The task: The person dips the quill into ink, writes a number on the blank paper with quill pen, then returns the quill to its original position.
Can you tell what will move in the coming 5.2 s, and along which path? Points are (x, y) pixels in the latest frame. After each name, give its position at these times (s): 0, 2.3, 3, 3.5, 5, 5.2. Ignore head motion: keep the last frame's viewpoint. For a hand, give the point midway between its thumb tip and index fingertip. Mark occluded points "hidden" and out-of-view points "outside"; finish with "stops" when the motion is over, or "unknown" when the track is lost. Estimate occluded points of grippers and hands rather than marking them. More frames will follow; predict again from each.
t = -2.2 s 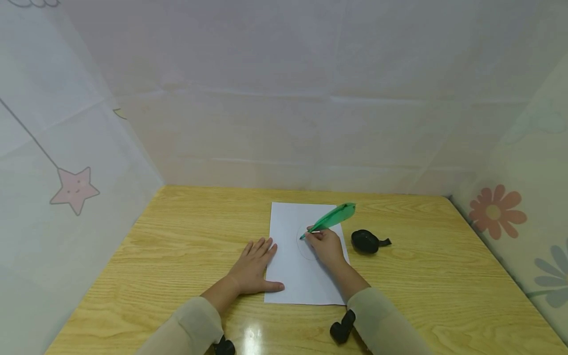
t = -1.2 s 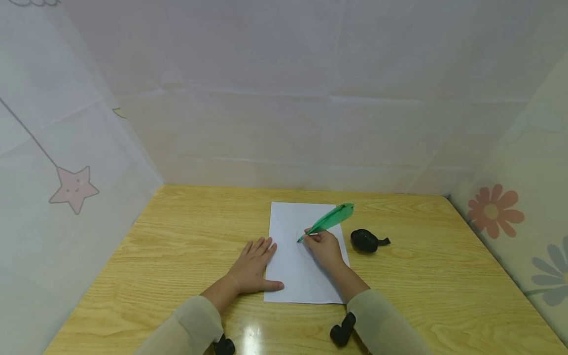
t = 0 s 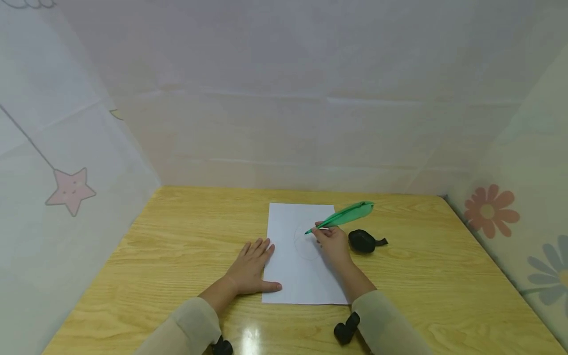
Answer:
green feather quill pen: (341, 217) (394, 231) (379, 246) (356, 246) (391, 277) (392, 278)
right hand: (320, 228) (371, 225) (366, 226) (370, 226) (394, 246) (393, 248)

